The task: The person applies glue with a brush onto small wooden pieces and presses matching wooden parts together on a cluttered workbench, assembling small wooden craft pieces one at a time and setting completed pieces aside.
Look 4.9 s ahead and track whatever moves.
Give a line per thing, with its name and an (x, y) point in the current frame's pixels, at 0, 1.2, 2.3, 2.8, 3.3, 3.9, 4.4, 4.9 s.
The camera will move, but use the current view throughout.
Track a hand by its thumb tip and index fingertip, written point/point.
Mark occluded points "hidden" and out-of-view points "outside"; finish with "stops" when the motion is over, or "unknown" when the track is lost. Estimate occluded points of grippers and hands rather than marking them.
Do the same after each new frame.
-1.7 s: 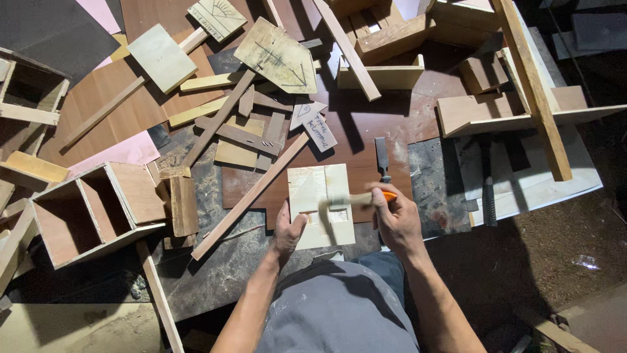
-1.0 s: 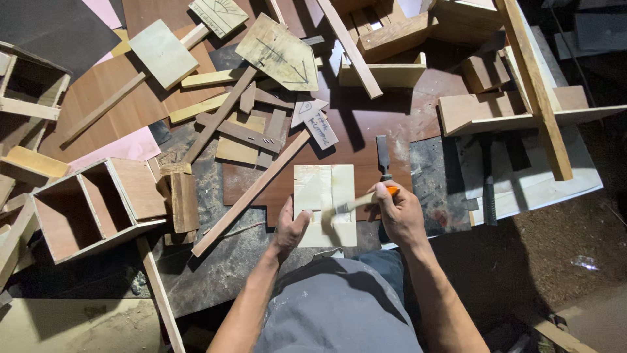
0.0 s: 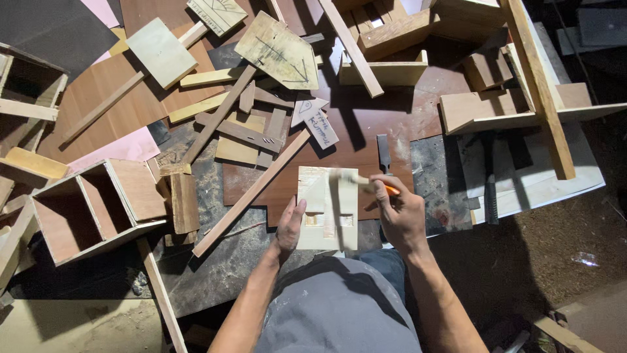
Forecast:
pale wooden plaque with house-shaped relief: (327, 208) (317, 189) (310, 187) (311, 187) (317, 190) (317, 189) (323, 193) (325, 198)
small brush with orange-tipped handle: (366, 182) (367, 184) (363, 201) (361, 195) (365, 182) (365, 188) (365, 201) (363, 199)
left hand: (303, 201)/(315, 197) (300, 202)/(302, 204) (304, 216)/(314, 212) (308, 217)/(315, 215) (311, 220)/(317, 218) (313, 220)/(316, 217) (312, 222)/(317, 224) (313, 227)/(318, 228)
right hand: (377, 188)/(371, 181) (376, 190)/(372, 182) (372, 192)/(365, 196) (371, 191)/(364, 194) (381, 183)/(370, 182) (379, 185)/(367, 185) (379, 183)/(369, 199) (367, 194)/(369, 196)

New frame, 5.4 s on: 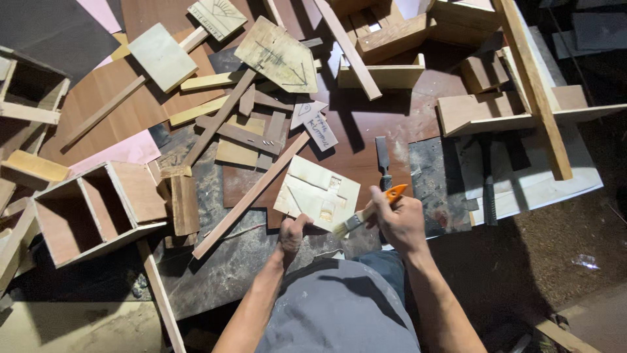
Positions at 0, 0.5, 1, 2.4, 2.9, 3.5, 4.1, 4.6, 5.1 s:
pale wooden plaque with house-shaped relief: (317, 195) (316, 193) (312, 190) (307, 196) (308, 194) (310, 197) (315, 201) (321, 211) (327, 222)
small brush with orange-tipped handle: (368, 211) (364, 203) (347, 215) (363, 209) (351, 222) (356, 218) (362, 203) (350, 212) (345, 214)
left hand: (307, 218)/(315, 220) (300, 207)/(313, 204) (294, 198)/(305, 198) (284, 201)/(293, 199) (287, 199)/(291, 194) (290, 200)/(295, 197) (293, 199)/(303, 201) (301, 204)/(315, 211) (293, 201)/(315, 196)
right hand: (369, 192)/(363, 209) (361, 202)/(361, 193) (343, 220)/(341, 221) (358, 210)/(356, 195) (347, 227)/(343, 225) (352, 225)/(349, 219) (363, 211)/(359, 198) (346, 217)/(341, 215) (346, 220)/(340, 212)

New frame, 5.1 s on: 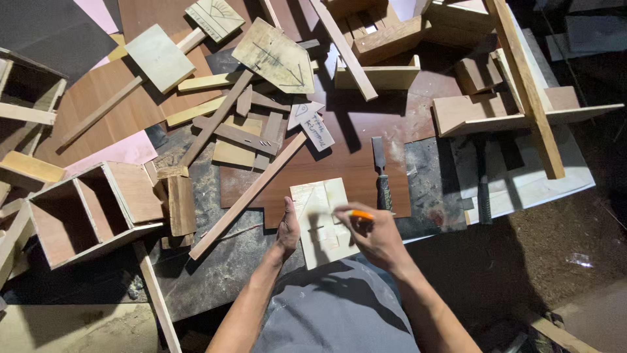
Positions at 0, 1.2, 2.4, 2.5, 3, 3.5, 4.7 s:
pale wooden plaque with house-shaped relief: (324, 223) (322, 227) (314, 217) (313, 207) (316, 189) (296, 179) (325, 182)
small brush with orange-tipped handle: (342, 214) (344, 200) (368, 207) (370, 198) (363, 200) (376, 184) (356, 192)
left hand: (290, 201)/(313, 196) (288, 198)/(316, 200) (273, 199)/(300, 197) (274, 198)/(299, 198) (301, 218)/(305, 209) (303, 217)/(306, 203) (328, 207)/(329, 201)
right hand: (343, 220)/(337, 212) (344, 205)/(339, 195) (375, 190)/(373, 208) (376, 185)/(370, 195) (369, 194)/(363, 194) (360, 199)/(364, 180) (337, 211)/(351, 187)

